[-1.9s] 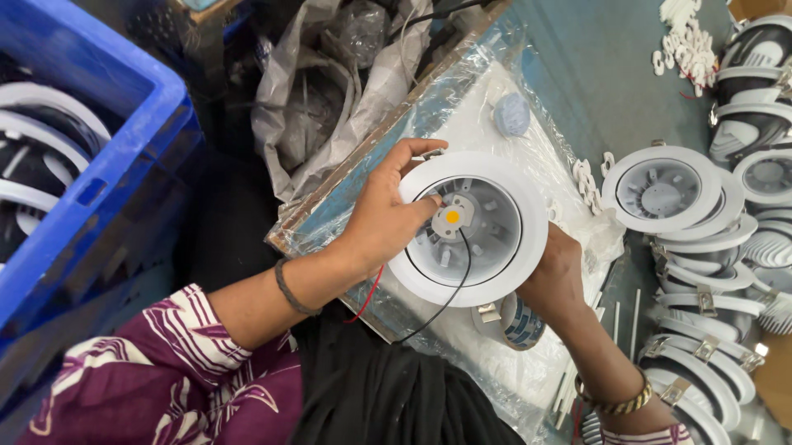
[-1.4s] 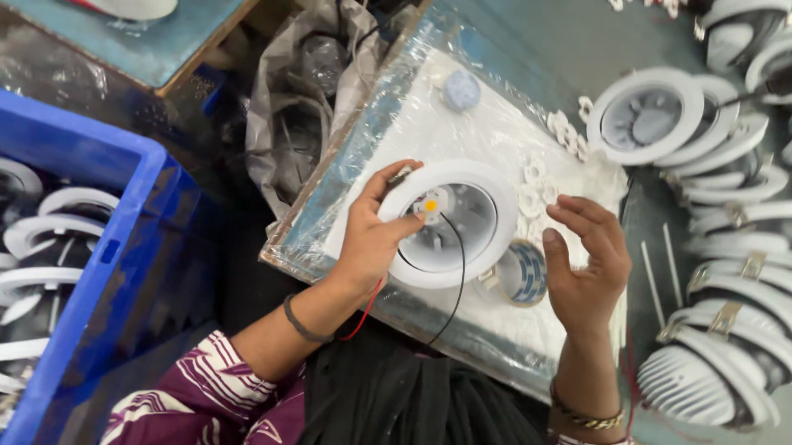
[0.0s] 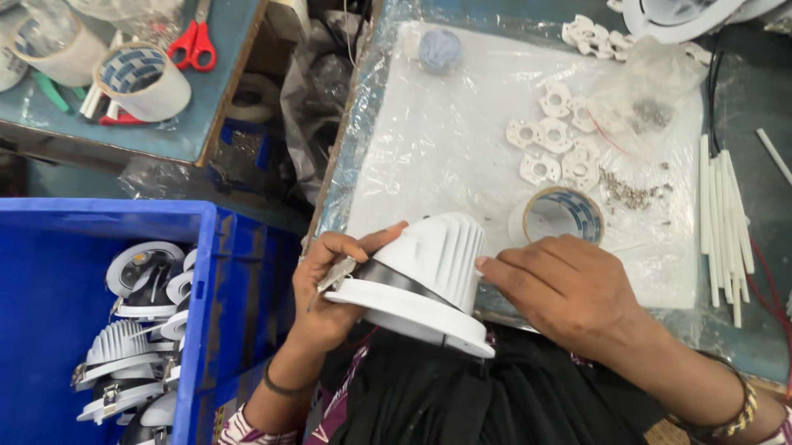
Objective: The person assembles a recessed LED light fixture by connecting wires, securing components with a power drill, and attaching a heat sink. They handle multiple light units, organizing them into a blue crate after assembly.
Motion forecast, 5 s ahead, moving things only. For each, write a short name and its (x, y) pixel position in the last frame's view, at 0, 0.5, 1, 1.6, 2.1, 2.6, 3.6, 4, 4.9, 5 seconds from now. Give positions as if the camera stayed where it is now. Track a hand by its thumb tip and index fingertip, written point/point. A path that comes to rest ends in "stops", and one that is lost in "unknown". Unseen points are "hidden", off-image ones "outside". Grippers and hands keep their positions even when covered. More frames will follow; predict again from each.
white round LED downlight with red and black wires: (418, 284) (490, 327) (527, 395) (528, 428) (534, 431) (539, 427) (533, 438) (524, 427) (524, 414) (531, 416)
left hand: (382, 284)/(363, 257) (444, 312)/(444, 271) (479, 359)/(490, 323) (499, 386)/(504, 353) (504, 386)/(512, 354) (511, 388)/(517, 356) (509, 401)/(513, 368) (496, 393)/(503, 361) (516, 381)/(523, 356) (539, 380)/(539, 362)
right hand: (507, 280)/(488, 259) (556, 309)/(557, 298) (566, 379)/(560, 350) outside/(569, 419) (569, 417)/(553, 394) outside/(587, 429) outside/(567, 444) outside/(549, 429) (607, 401)/(600, 382) (592, 431)/(590, 417)

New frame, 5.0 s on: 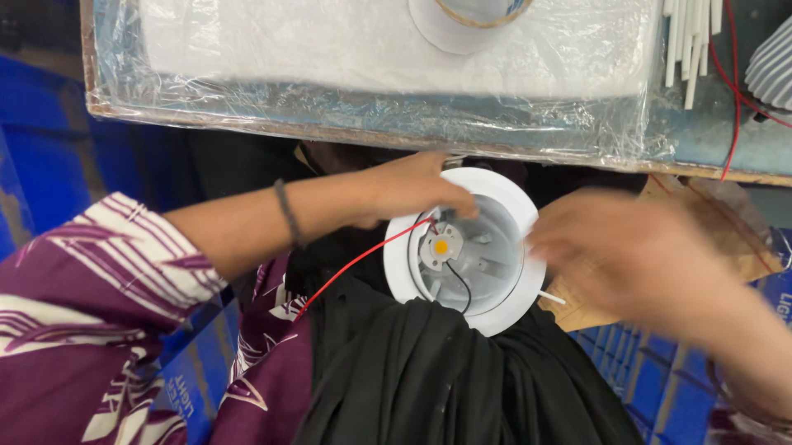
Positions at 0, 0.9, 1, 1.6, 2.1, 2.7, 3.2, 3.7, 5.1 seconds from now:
white round LED downlight with red and black wires: (464, 251) (495, 265) (491, 272) (485, 271) (462, 264) (441, 262) (443, 267) (463, 277) (473, 275)
thin white sleeve tube: (552, 298) hidden hidden hidden hidden (530, 332) hidden hidden hidden
left hand: (470, 210)/(473, 196) (527, 202)/(528, 206) (526, 209)/(529, 213) (515, 216)/(514, 194) (490, 205)/(482, 179) (472, 206)/(458, 181) (477, 219)/(461, 186) (498, 232)/(487, 193) (493, 232)/(478, 190)
right hand: (527, 246)/(525, 233) (502, 276)/(499, 270) (498, 280)/(492, 273) (495, 284)/(481, 274) (461, 283)/(459, 269) (444, 283)/(432, 265) (440, 289)/(433, 271) (475, 290)/(461, 270) (474, 294)/(474, 283)

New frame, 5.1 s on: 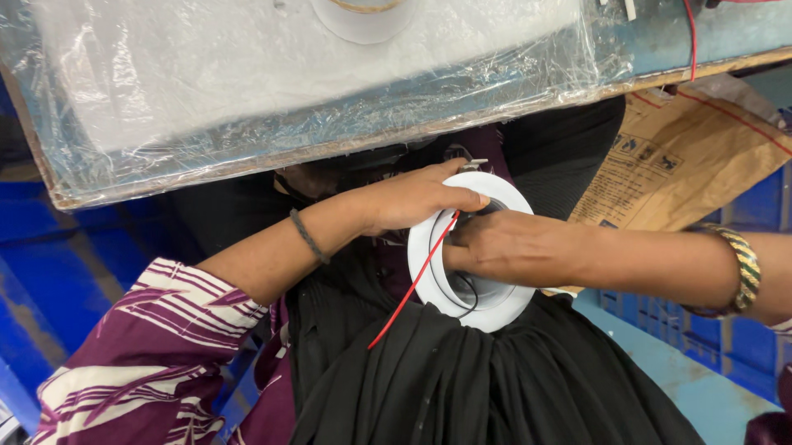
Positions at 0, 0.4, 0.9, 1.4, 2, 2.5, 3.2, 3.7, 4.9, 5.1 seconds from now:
white round LED downlight with red and black wires: (474, 251) (472, 243) (446, 247) (427, 248) (416, 246) (428, 248) (447, 232) (435, 238) (471, 219) (465, 196)
thin white sleeve tube: hidden (567, 258) (583, 222) (577, 235) (576, 235) (584, 240) hidden hidden hidden hidden
left hand: (477, 202)/(457, 166) (460, 209)/(464, 174) (458, 273)/(457, 247) (452, 268)/(444, 262) (445, 254)/(433, 250) (443, 262)/(438, 261) (472, 241)/(465, 241) (453, 254)/(446, 250) (402, 208)/(378, 135) (427, 242)/(402, 146)
right hand: (478, 269)/(475, 258) (513, 195)/(521, 140) (478, 187)/(439, 178) (460, 185)/(420, 178) (442, 187)/(412, 178) (462, 188)/(426, 173) (484, 176)/(455, 154) (472, 184)/(442, 162) (528, 171)/(492, 146) (548, 148)/(509, 111)

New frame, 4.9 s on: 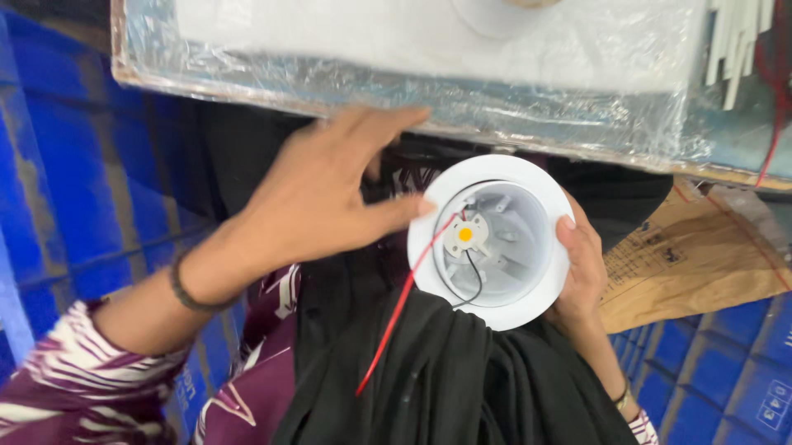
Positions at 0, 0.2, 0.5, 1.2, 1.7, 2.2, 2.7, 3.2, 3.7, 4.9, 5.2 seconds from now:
white round LED downlight with red and black wires: (491, 241) (504, 217) (485, 53) outside outside outside outside outside outside outside outside
thin white sleeve tube: hidden hidden hidden (491, 104) (478, 81) (473, 89) (467, 83) (516, 115) hidden (465, 95) (461, 96)
left hand: (450, 206)/(454, 127) (458, 246)/(463, 147) (393, 56)/outside outside outside outside outside outside outside outside outside
right hand: (565, 215)/(535, 179) (599, 200)/(569, 152) (643, 38)/outside outside outside outside outside (492, 115)/(498, 101) (458, 96)/(475, 58) (456, 20)/outside outside

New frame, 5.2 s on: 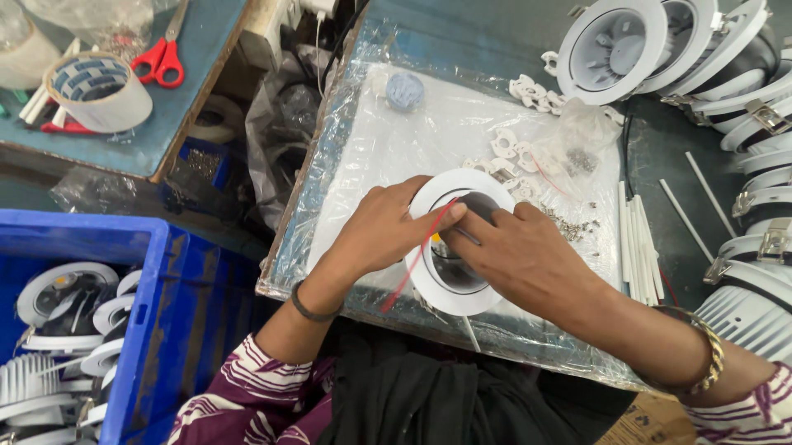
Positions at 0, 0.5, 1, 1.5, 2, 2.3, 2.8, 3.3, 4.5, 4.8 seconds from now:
white round LED downlight with red and black wires: (462, 242) (463, 246) (449, 247) (445, 248) (458, 252) (454, 246) (457, 247) (457, 245) (449, 235) (457, 236)
left hand: (458, 211)/(438, 199) (456, 216)/(446, 195) (437, 216)/(430, 198) (432, 216)/(428, 198) (440, 216)/(439, 198) (433, 210)/(437, 197) (438, 212)/(440, 200) (435, 205)/(438, 193) (428, 201)/(428, 200) (437, 202)/(434, 195)
right hand: (482, 254)/(453, 227) (506, 248)/(493, 228) (561, 295)/(549, 281) (574, 342)/(571, 332) (479, 247)/(470, 238) (470, 243)/(460, 241) (473, 250)/(459, 246) (463, 245)/(451, 236) (459, 264)/(428, 228) (472, 249)/(430, 220)

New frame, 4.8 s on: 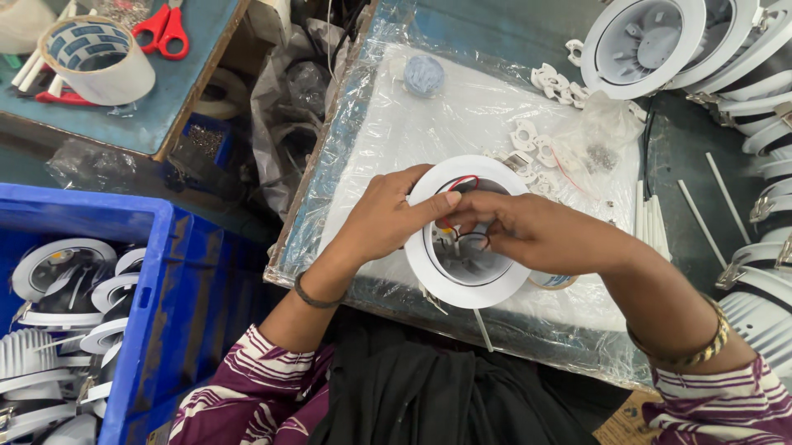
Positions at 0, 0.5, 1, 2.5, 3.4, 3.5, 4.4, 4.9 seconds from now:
white round LED downlight with red and black wires: (471, 231) (474, 229) (471, 231) (469, 220) (464, 217) stops
left hand: (454, 197)/(448, 187) (457, 187)/(451, 181) (454, 190)/(452, 181) (427, 190)/(451, 156) (423, 190)/(444, 158) (425, 190)/(445, 158) (432, 176)/(450, 145) (436, 186)/(454, 156)
right hand: (486, 246)/(443, 213) (464, 239)/(455, 226) (454, 233)/(455, 225) (471, 222)/(449, 220) (477, 235)/(461, 220) (473, 227)/(465, 218) (456, 219)/(452, 212) (461, 229)/(461, 224)

